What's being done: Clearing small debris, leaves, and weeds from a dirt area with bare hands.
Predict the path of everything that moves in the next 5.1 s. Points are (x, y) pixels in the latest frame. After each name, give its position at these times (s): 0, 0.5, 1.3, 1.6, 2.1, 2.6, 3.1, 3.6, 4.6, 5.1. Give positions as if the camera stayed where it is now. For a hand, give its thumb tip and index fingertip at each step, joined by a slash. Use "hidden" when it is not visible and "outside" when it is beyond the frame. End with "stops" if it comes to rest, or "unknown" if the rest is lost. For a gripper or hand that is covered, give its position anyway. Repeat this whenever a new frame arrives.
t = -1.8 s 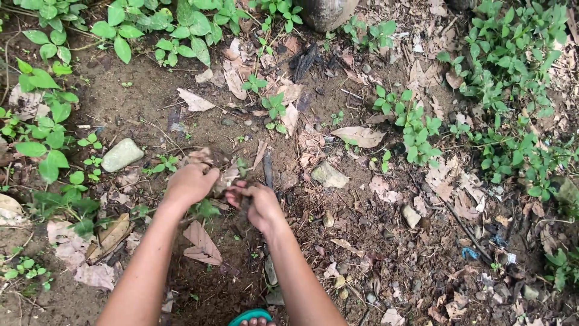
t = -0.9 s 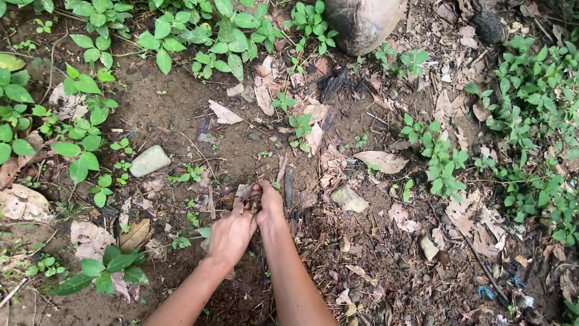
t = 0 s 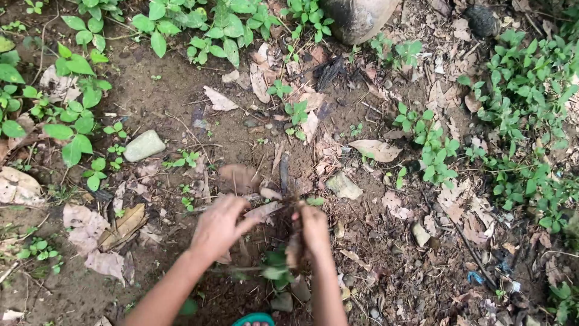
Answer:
narrow brown dry leaf: (237, 174) (243, 150) stops
broad-leaved uprooted weed: (274, 269) (246, 317) (246, 317) (246, 317) hidden hidden hidden hidden hidden hidden
left hand: (257, 220)/(244, 206) (236, 207)/(242, 193) (265, 221)/(259, 212) (265, 243)/(258, 210) (269, 213)/(267, 211) (301, 204)/(294, 198) (292, 227)/(289, 212) (247, 190)/(243, 183) (184, 162)/(181, 158) (187, 166)/(186, 161)
right hand: (301, 203)/(297, 219) (265, 216)/(271, 197) (292, 216)/(297, 203) (272, 242)/(290, 213) (310, 228)/(305, 224) (339, 227)/(343, 220) (322, 237)/(331, 229) (307, 215)/(318, 207) (239, 188)/(246, 180) (223, 178)/(224, 172)

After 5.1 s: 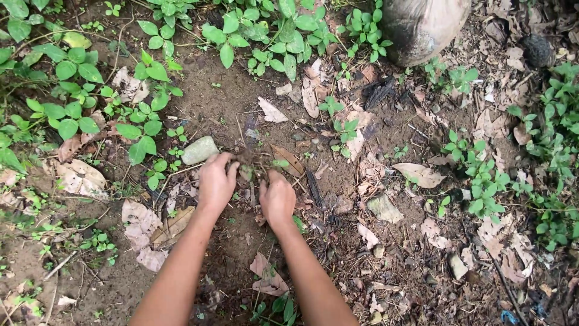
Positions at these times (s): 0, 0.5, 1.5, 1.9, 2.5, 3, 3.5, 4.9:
handful of twigs and leaf litter: hidden hidden (293, 196) (323, 212) outside outside outside hidden
left hand: (235, 166)/(234, 161) (212, 183)/(211, 167) (269, 192)/(265, 183) (309, 207)/(303, 205) outside outside outside (371, 205)/(369, 206)
right hand: (265, 183)/(266, 177) (236, 205)/(239, 194) (287, 210)/(316, 186) (328, 214)/(335, 208) outside/(444, 324) outside outside (404, 243)/(399, 225)

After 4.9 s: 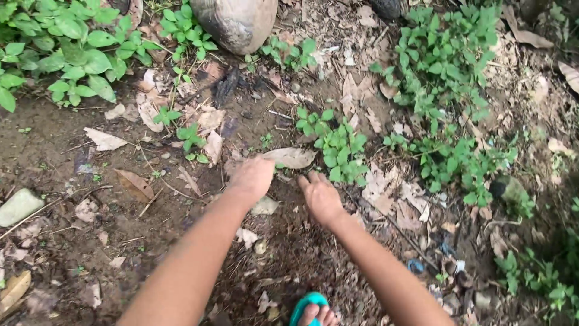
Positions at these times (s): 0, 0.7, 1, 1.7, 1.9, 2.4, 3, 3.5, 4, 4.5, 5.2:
pale oval dry leaf: (290, 158) (290, 158) (290, 158) (295, 153) (298, 156) (303, 159) (283, 142) (285, 145) (285, 147) (245, 127) (280, 131)
bushy green weed: (344, 154) (344, 154) (344, 154) (344, 154) (344, 154) (344, 154) (344, 154) (344, 154) (344, 154) (353, 136) (345, 147)
left hand: (263, 171)/(265, 172) (263, 176)/(266, 170) (258, 167)/(258, 164) (268, 162)/(272, 159) (272, 152)/(272, 150) (279, 173)/(280, 169) (277, 165)/(271, 164) (277, 167)/(266, 163) (280, 168)/(270, 168) (247, 150)/(245, 155) (255, 150)/(255, 145)
right hand: (311, 197)/(303, 180) (314, 184)/(309, 179) (322, 180)/(313, 174) (289, 185)/(301, 168) (289, 182)/(298, 187) (294, 192)/(301, 195) (296, 188)/(304, 182) (293, 188)/(299, 182) (298, 187)/(304, 193) (319, 163)/(327, 179) (300, 176)/(300, 172)

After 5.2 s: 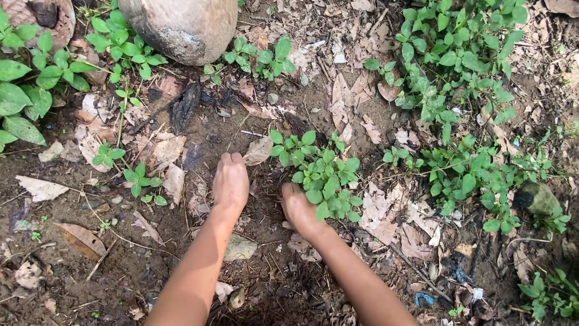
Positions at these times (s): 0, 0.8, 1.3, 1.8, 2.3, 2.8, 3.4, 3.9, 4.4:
pale oval dry leaf: (258, 151) (324, 235) (376, 216) (352, 178) (363, 206) (336, 227) (297, 181) (318, 179) (307, 191)
bushy green weed: (328, 184) (329, 159) (389, 171) (301, 165) (316, 212) (282, 245) (297, 245) (303, 236) (300, 246)
left hand: (235, 168)/(236, 162) (303, 230)/(310, 225) (365, 204)/(360, 215) (326, 182)/(325, 174) (346, 216)/(342, 220) (316, 246)/(316, 247) (304, 193)/(301, 196) (312, 196)/(310, 192) (306, 202)/(302, 192)
right hand: (288, 198)/(288, 193) (354, 176)/(353, 171) (399, 189)/(395, 185) (353, 194)/(340, 190) (369, 191)/(345, 186) (343, 206)/(325, 206) (362, 178)/(356, 172) (356, 192)/(374, 193) (340, 212)/(345, 229)

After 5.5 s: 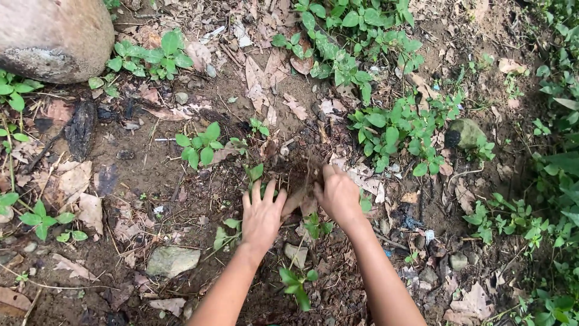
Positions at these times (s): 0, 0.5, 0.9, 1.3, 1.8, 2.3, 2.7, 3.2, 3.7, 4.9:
bushy green weed: (227, 234) (215, 215) (214, 219) (218, 228) (215, 236) (222, 251) (232, 270) (245, 276) (262, 292) outside
small green weed: (200, 145) (200, 145) (215, 119) (248, 110) (295, 125) (238, 173) (274, 171) (315, 169) (315, 169) (431, 308)
large orange-brown leaf: hidden (161, 162) (158, 174) (162, 182) (168, 183) (220, 196) (214, 207) (241, 215) (223, 216) (368, 280)
left hand: (276, 214)/(280, 189) (203, 173)/(195, 173) (196, 180)/(191, 181) (199, 190)/(198, 200) (201, 194)/(195, 203) (225, 215)/(215, 194) (227, 228)/(216, 212) (247, 237)/(234, 219) (259, 234)/(255, 227) outside
right hand: (318, 185)/(328, 177) (255, 160)/(267, 133) (237, 142)/(237, 125) (251, 136)/(245, 144) (288, 145)/(286, 156) (273, 209)/(272, 191) (357, 176)/(370, 162) (317, 211)/(336, 194) (272, 253)/(290, 238) outside

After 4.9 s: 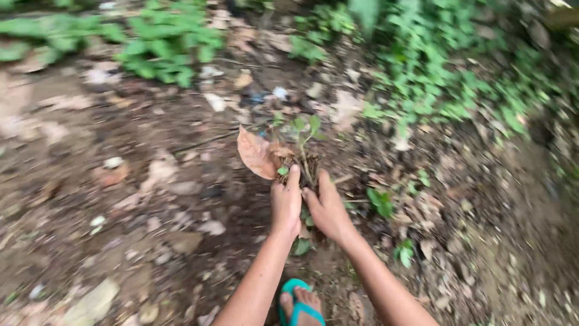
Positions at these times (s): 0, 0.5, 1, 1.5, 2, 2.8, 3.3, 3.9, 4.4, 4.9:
bushy green weed: (303, 231) (398, 202) stops
small green weed: (303, 129) (435, 149) (443, 173) stops
large orange-brown leaf: (256, 154) (408, 146) (397, 168) stops
dark strip of decayed leaf: hidden (208, 192) (208, 192) (208, 192) (208, 192) (198, 242) (212, 174) (325, 150) (373, 170) hidden
small tan leaf scrap: hidden hidden (165, 173) (165, 173) (165, 173) (151, 212) (153, 216) hidden hidden hidden
left hand: (294, 167)/(300, 170) (399, 172)/(382, 153) (297, 192)/(301, 185) (251, 208)/(251, 202) (174, 196)/(147, 174) (164, 237)/(164, 220) (167, 228)/(165, 223) (318, 182)/(318, 175) (352, 192)/(354, 173) (283, 161)/(275, 152)
right hand: (309, 189)/(318, 170) (410, 188)/(433, 178) (323, 226)/(317, 205) (300, 196)/(309, 171) (244, 198)/(238, 195) (218, 237)/(204, 235) (231, 177)/(229, 177) (333, 174)/(333, 163) (377, 174)/(385, 162) (290, 157)/(287, 145)

